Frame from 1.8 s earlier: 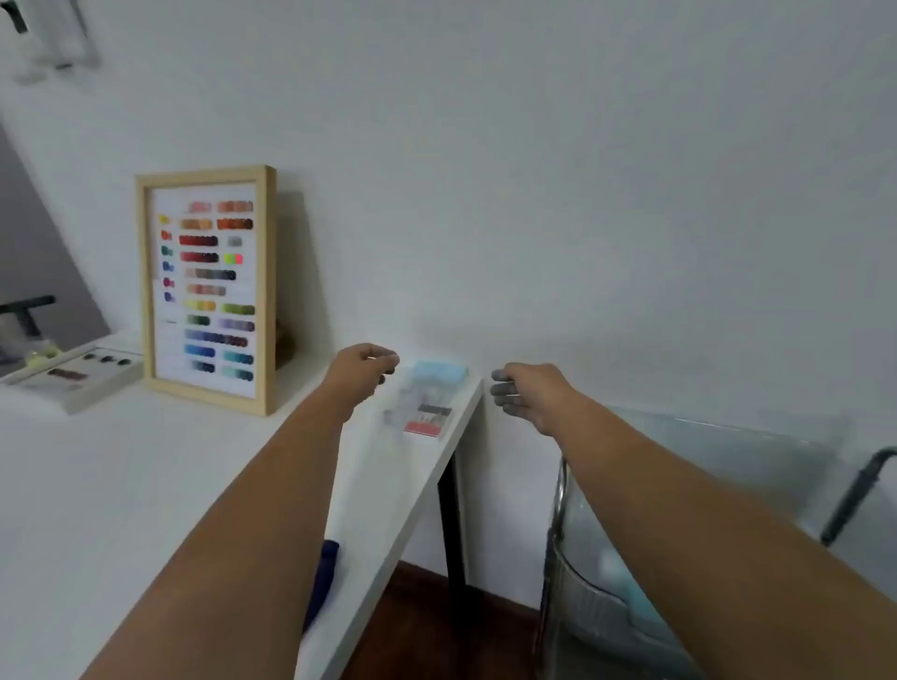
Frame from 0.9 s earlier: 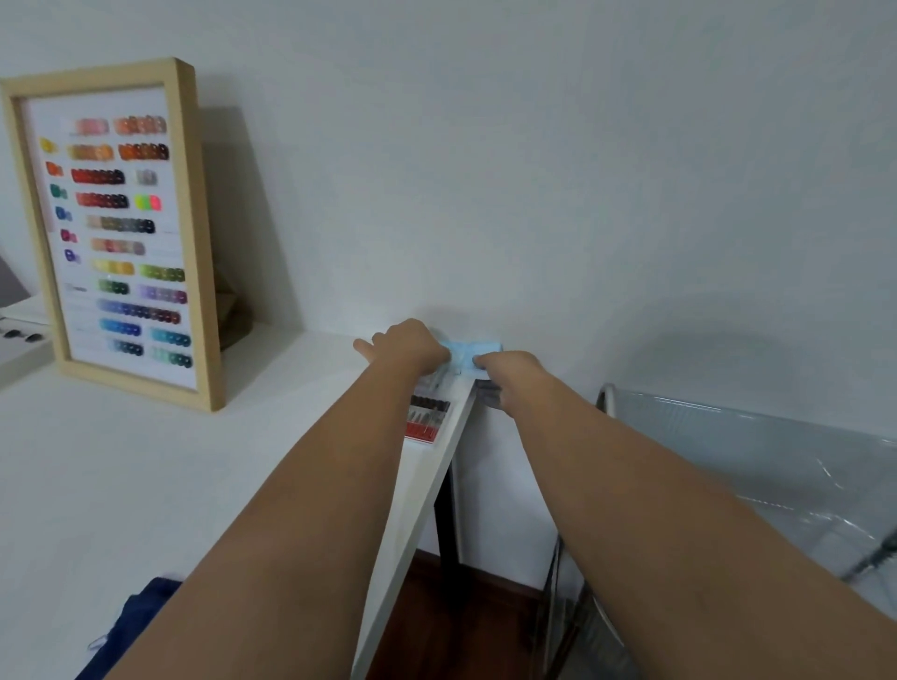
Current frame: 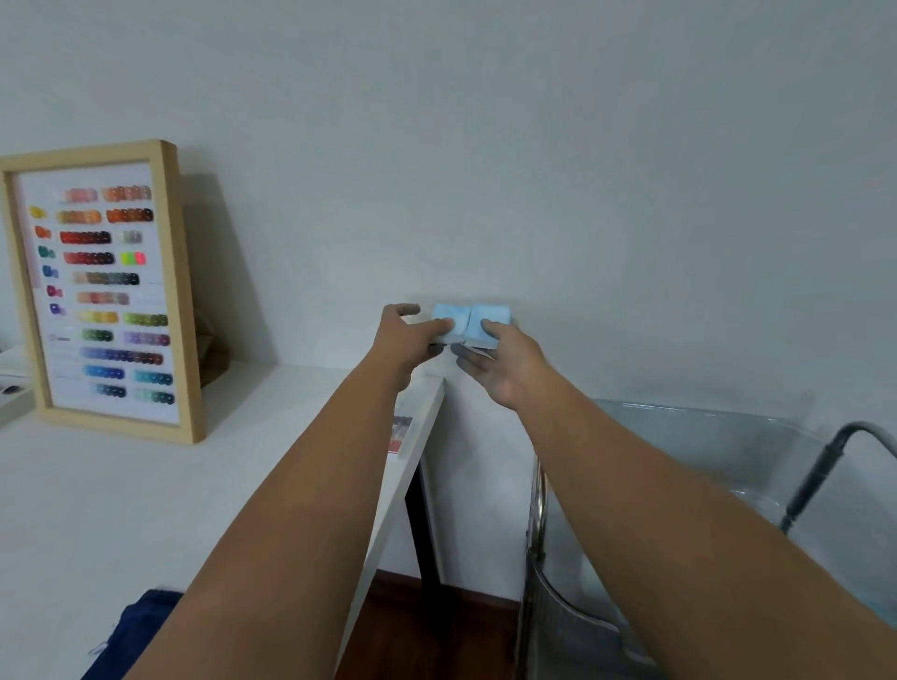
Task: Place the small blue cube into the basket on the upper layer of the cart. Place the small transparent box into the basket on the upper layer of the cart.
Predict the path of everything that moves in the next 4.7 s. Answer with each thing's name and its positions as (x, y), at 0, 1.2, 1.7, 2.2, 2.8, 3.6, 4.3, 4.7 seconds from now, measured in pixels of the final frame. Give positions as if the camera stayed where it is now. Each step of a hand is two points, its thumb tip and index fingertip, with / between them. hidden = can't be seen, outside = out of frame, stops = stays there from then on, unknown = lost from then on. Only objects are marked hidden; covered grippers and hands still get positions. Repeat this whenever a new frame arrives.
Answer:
small light blue block: (471, 324) hidden (738, 503) (732, 499) (738, 504) stops
small transparent box: (393, 399) (393, 399) (393, 399) (393, 399) (393, 399) (393, 399) (390, 401) (429, 373)

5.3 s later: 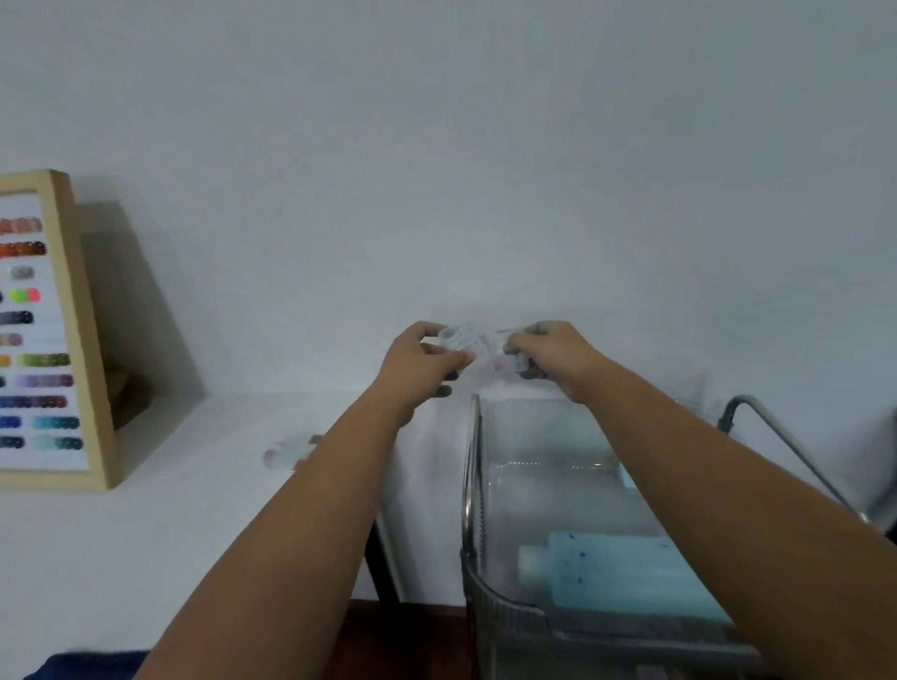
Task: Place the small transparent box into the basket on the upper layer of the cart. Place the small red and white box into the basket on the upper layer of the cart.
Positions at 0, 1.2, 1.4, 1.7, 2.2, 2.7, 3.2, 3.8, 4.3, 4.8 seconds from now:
small transparent box: (484, 349) (585, 470) (588, 480) stops
small clear plastic case: (287, 451) (287, 451) (287, 451) (287, 451) (287, 451) (287, 451) (287, 451) (295, 435) (487, 351) (540, 462)
small red and white box: (321, 453) (321, 453) (321, 453) (321, 453) (321, 453) (321, 453) (321, 453) (336, 443) (545, 370) (618, 462)
left hand: (469, 355)/(454, 337) (558, 474)/(547, 468) (564, 473)/(553, 463) (584, 497)/(571, 467) (569, 476)/(569, 446) (392, 382)/(398, 362) (288, 434)/(274, 423) (303, 428)/(286, 416) (496, 368)/(491, 338) (535, 472)/(521, 459)
right hand: (505, 351)/(511, 348) (611, 465)/(612, 454) (604, 485)/(594, 455) (615, 496)/(599, 466) (602, 479)/(591, 450) (474, 386)/(459, 381) (339, 448)/(340, 423) (335, 463)/(328, 420) (533, 389)/(546, 367) (613, 473)/(618, 451)

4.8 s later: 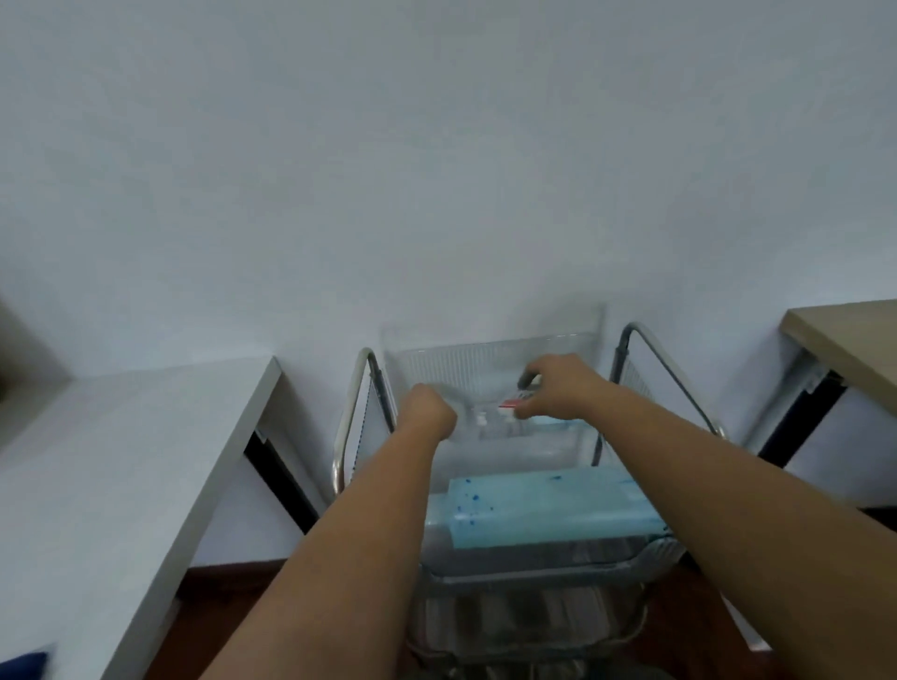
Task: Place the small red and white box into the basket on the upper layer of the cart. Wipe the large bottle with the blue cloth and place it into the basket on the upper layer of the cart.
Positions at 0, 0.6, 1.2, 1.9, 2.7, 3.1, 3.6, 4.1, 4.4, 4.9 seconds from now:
small clear plastic case: (448, 409) (460, 421) (450, 427) (437, 435) (437, 435) (437, 435) (437, 435) (437, 435) (437, 435) hidden
small red and white box: (519, 401) (496, 411) (499, 410) (505, 417) (505, 417) (505, 417) (505, 417) (505, 417) (505, 417) hidden
dark blue cloth: (22, 667) (22, 667) (22, 667) (22, 667) (132, 599) (391, 471) (607, 419) (509, 484) (508, 494) (515, 459)
large pale blue bottle: (544, 506) (544, 506) (544, 506) (544, 506) (544, 506) (544, 506) (544, 506) (579, 497) (586, 496) (513, 483)
left hand: (443, 420)/(431, 408) (453, 429)/(451, 405) (458, 431)/(469, 399) (50, 567)/(58, 537) outside (283, 465)/(269, 428) (455, 510)/(441, 456) (430, 541)/(423, 514) (446, 547)/(440, 524) (497, 481)/(477, 441)
right hand: (513, 413)/(522, 390) (501, 432)/(507, 402) (508, 417)/(502, 382) (209, 518)/(190, 509) outside (299, 516)/(295, 494) (613, 380)/(603, 365) (449, 515)/(445, 495) (462, 524)/(455, 473) (515, 469)/(511, 407)

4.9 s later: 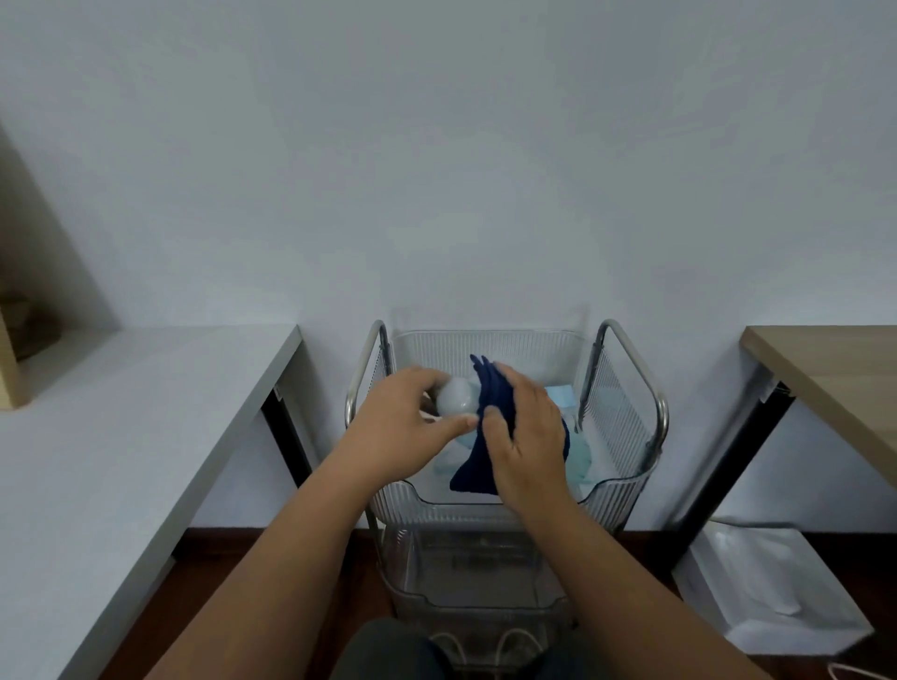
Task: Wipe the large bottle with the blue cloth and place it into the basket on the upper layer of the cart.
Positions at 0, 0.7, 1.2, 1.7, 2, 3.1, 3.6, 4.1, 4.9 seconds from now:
dark blue cloth: (498, 432) (518, 390) (522, 403) (522, 399) (526, 409) (500, 419) (513, 397) (527, 380) (550, 375)
large pale blue bottle: (491, 428) (509, 408) (524, 409) (525, 429) (539, 447) (515, 427) (505, 431) (528, 456) (528, 456)
left hand: (477, 415)/(465, 386) (477, 348)/(494, 306) (498, 344)/(504, 314) (474, 338)/(503, 311) (532, 359)/(493, 319) (480, 349)/(494, 318) (474, 351)/(490, 328) (502, 359)/(503, 324) (545, 391)/(541, 367)
right hand: (492, 407)/(494, 365) (501, 333)/(491, 340) (524, 348)/(509, 332) (519, 345)/(509, 347) (536, 359)/(527, 348) (506, 371)/(497, 343) (480, 343)/(474, 341) (544, 329)/(536, 324) (613, 326)/(601, 324)

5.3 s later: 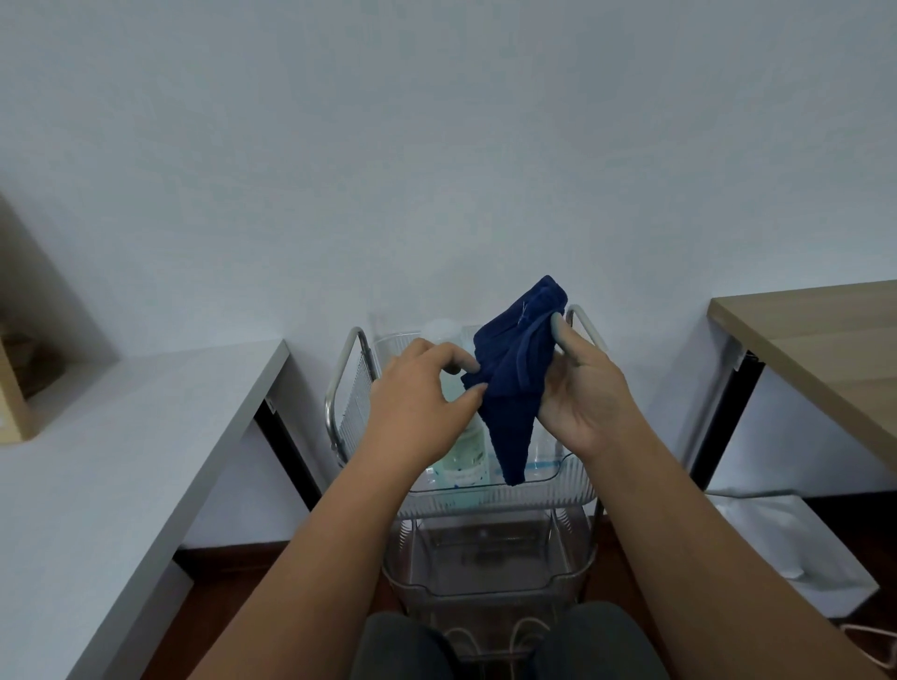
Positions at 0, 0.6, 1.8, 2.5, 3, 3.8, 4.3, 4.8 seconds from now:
dark blue cloth: (514, 372) (508, 430) (462, 426) (466, 431) (469, 429) (461, 422) (459, 424) (475, 426)
large pale blue bottle: (460, 437) (460, 437) (429, 395) (423, 393) (420, 390) (404, 394) (402, 391) (419, 397)
left hand: (487, 382)/(483, 369) (491, 352)/(488, 351) (439, 336)/(464, 313) (468, 332)/(451, 313) (450, 316)/(459, 311) (456, 334)/(437, 327) (420, 347)/(403, 304) (440, 368)/(434, 343)
right hand: (546, 317)/(515, 306) (506, 338)/(486, 345) (449, 369)/(461, 356) (471, 360)/(467, 349) (464, 360)/(465, 346) (449, 352)/(469, 330) (449, 370)/(470, 339) (466, 360)/(458, 335)

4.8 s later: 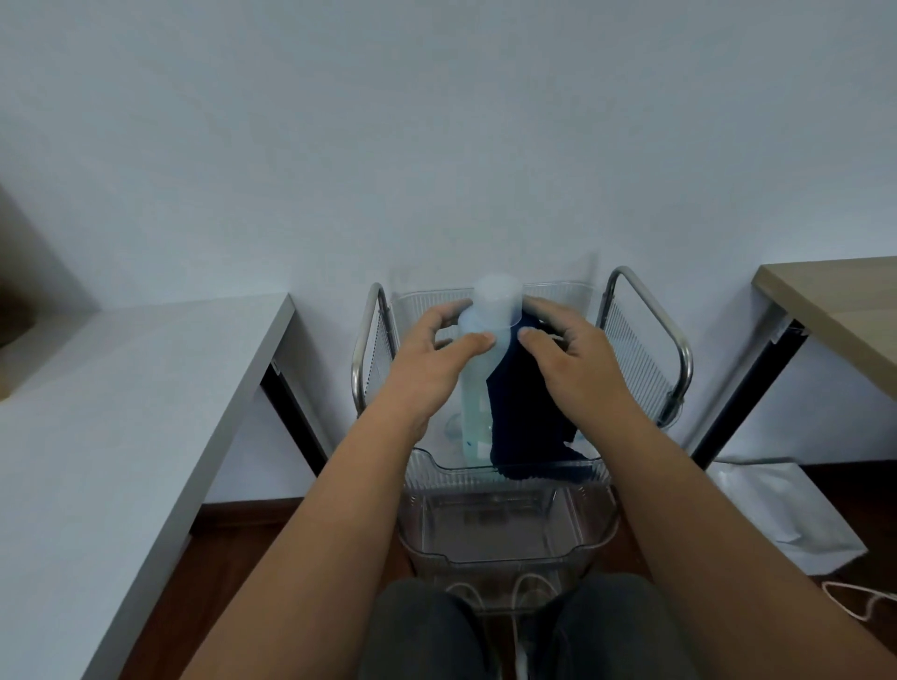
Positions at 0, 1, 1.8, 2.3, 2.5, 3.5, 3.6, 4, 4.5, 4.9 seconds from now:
dark blue cloth: (528, 404) (545, 402) (551, 408) (549, 405) (547, 408) (548, 401) (557, 404) (557, 404) (561, 411) (548, 409)
large pale blue bottle: (489, 376) (500, 374) (510, 380) (503, 379) (502, 381) (503, 378) (509, 380) (510, 377) (507, 386) (492, 379)
left hand: (490, 336)/(479, 307) (528, 346)/(473, 294) (530, 354)/(496, 283) (503, 350)/(487, 262) (547, 359)/(489, 274) (516, 351)/(460, 260) (515, 354)/(468, 262) (543, 347)/(470, 283) (528, 369)/(494, 302) (534, 363)/(480, 300)
right hand: (521, 328)/(511, 299) (536, 321)/(512, 299) (541, 310)/(510, 296) (534, 309)/(503, 295) (538, 311)/(508, 296) (542, 311)/(522, 302) (541, 302)/(517, 298) (538, 305)/(528, 302) (534, 310)/(518, 306) (524, 325)/(515, 308)

